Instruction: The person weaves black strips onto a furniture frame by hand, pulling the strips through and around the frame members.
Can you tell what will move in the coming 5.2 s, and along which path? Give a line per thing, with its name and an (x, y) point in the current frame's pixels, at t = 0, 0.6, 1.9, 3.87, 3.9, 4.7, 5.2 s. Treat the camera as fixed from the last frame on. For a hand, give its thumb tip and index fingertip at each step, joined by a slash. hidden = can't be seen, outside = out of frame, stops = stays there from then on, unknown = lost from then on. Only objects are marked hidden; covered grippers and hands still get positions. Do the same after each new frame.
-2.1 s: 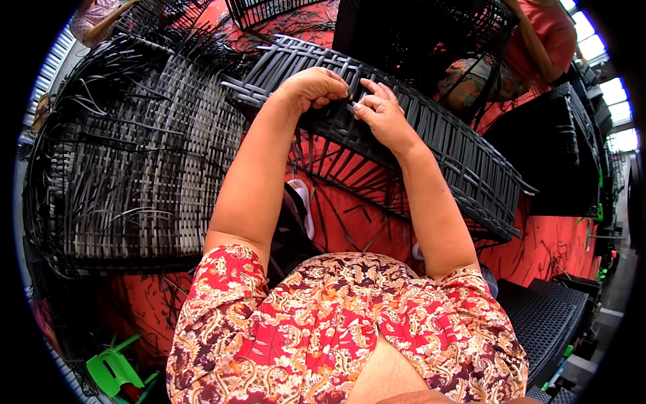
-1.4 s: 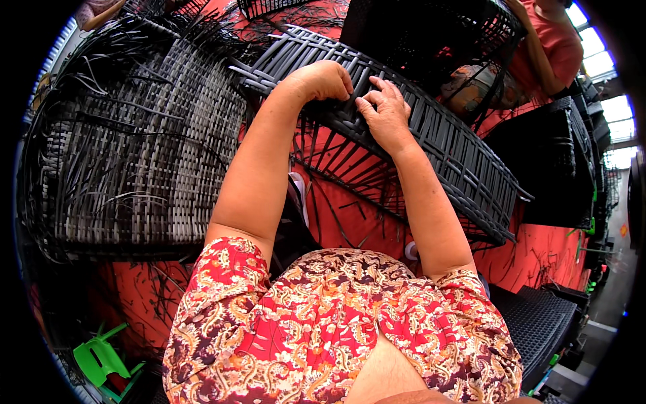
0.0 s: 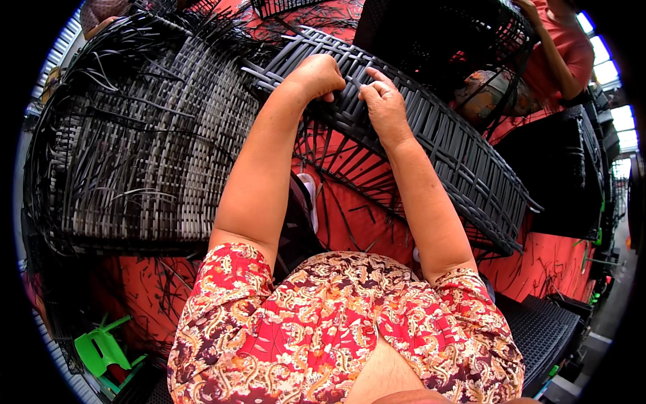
pair of long black weaving strips: (376, 115) (373, 113) (365, 102) (399, 118) stops
left hand: (341, 88)/(335, 89) (338, 83)/(345, 78) (311, 59)/(316, 55) (322, 67)/(327, 69) (322, 67)/(328, 68) (326, 73)/(332, 67) (325, 73)/(328, 65)
right hand: (363, 89)/(361, 98) (353, 95)/(352, 100) (329, 70)/(325, 71) (346, 74)/(343, 72) (346, 74)/(343, 72) (345, 75)/(345, 76) (340, 77)/(340, 75)

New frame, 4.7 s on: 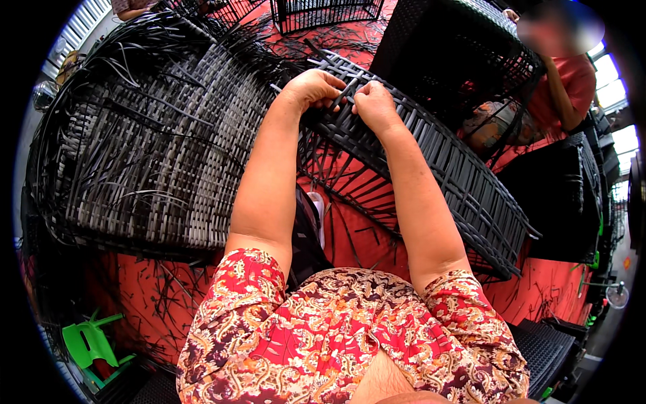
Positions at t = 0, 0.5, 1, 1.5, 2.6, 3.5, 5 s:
left hand: (341, 94)/(346, 88) (340, 94)/(343, 86) (341, 94)/(344, 87) (341, 94)/(345, 89) (325, 81)/(328, 69) (315, 90)/(307, 84) (316, 82)/(315, 87)
right hand: (358, 97)/(358, 98) (353, 99)/(353, 97) (350, 100)/(352, 98) (348, 106)/(353, 107) (332, 87)/(335, 83) (335, 86)/(339, 92) (324, 92)/(331, 90)

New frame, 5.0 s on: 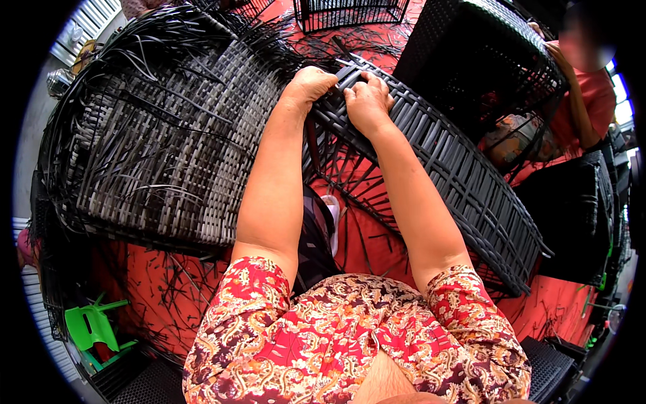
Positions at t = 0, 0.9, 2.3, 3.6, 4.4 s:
pair of long black weaving strips: (420, 147) (421, 148) (418, 143) (426, 154) (439, 180)
left hand: (336, 83)/(336, 88) (336, 86)/(338, 90) (316, 77)/(320, 75) (293, 66)/(288, 72) (225, 50)/(232, 53)
right hand: (344, 94)/(351, 92) (348, 100)/(351, 99) (353, 103)/(359, 93) (492, 266)/(494, 259) (522, 279)/(517, 271)

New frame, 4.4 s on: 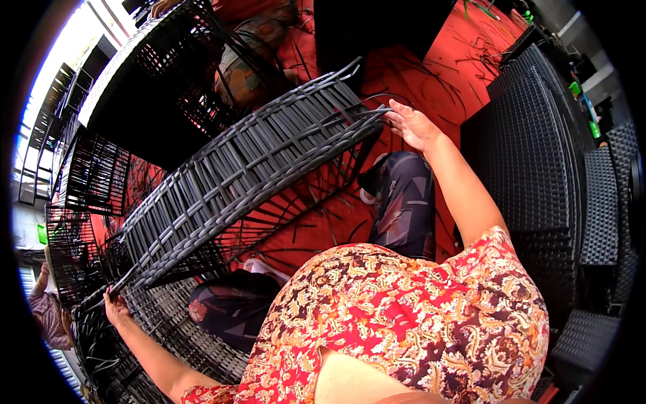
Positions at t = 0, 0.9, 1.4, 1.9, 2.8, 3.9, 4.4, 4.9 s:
pair of long black weaving strips: (238, 173) (244, 171) (240, 173) (195, 214) (204, 243) (206, 250) (221, 204) (228, 186)
left hand: (104, 290)/(107, 285) (82, 325)/(86, 320) unknown
right hand: (392, 103)/(386, 103) (487, 45)/(487, 45) outside unknown

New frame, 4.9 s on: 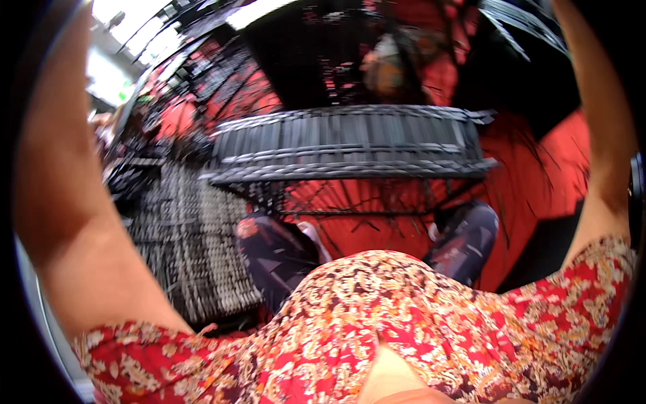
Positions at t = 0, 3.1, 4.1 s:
pair of long black weaving strips: (345, 148) (382, 153) (351, 152)
right hand: (515, 48)/(510, 55) (576, 151)/(572, 149) (500, 152)/(497, 151)

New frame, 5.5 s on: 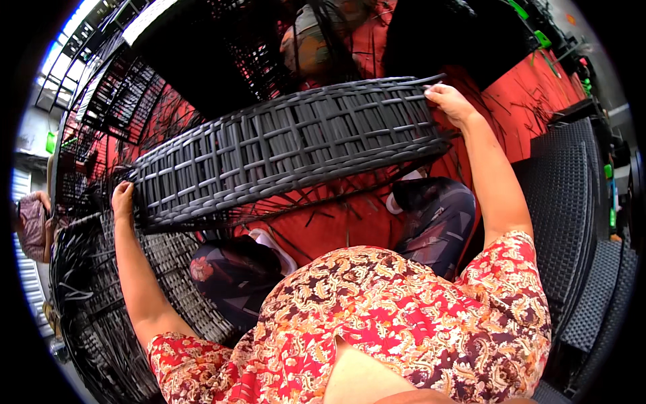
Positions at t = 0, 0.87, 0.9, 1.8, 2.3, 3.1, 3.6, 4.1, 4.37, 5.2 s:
pair of long black weaving strips: (279, 132) (284, 152) (284, 152) (284, 152) (284, 147) (264, 152) (260, 162) (268, 162) (282, 160) (266, 156)
left hand: (132, 181)/(131, 181) (212, 134)/(208, 117) (212, 134)/(209, 117) (199, 138)/(197, 122) (229, 186)/(223, 163) (185, 194)/(170, 178) (179, 213)/(170, 192) (227, 197)/(223, 175) (232, 193)/(226, 167) (166, 174)/(154, 182)
right hand: (430, 93)/(429, 96) (327, 98)/(326, 85) (326, 97)/(326, 85) (399, 91)/(394, 80) (376, 158)/(376, 128) (321, 169)/(311, 144) (306, 177)/(295, 145) (308, 179)/(298, 148) (359, 162)/(357, 126) (173, 160)/(166, 134)

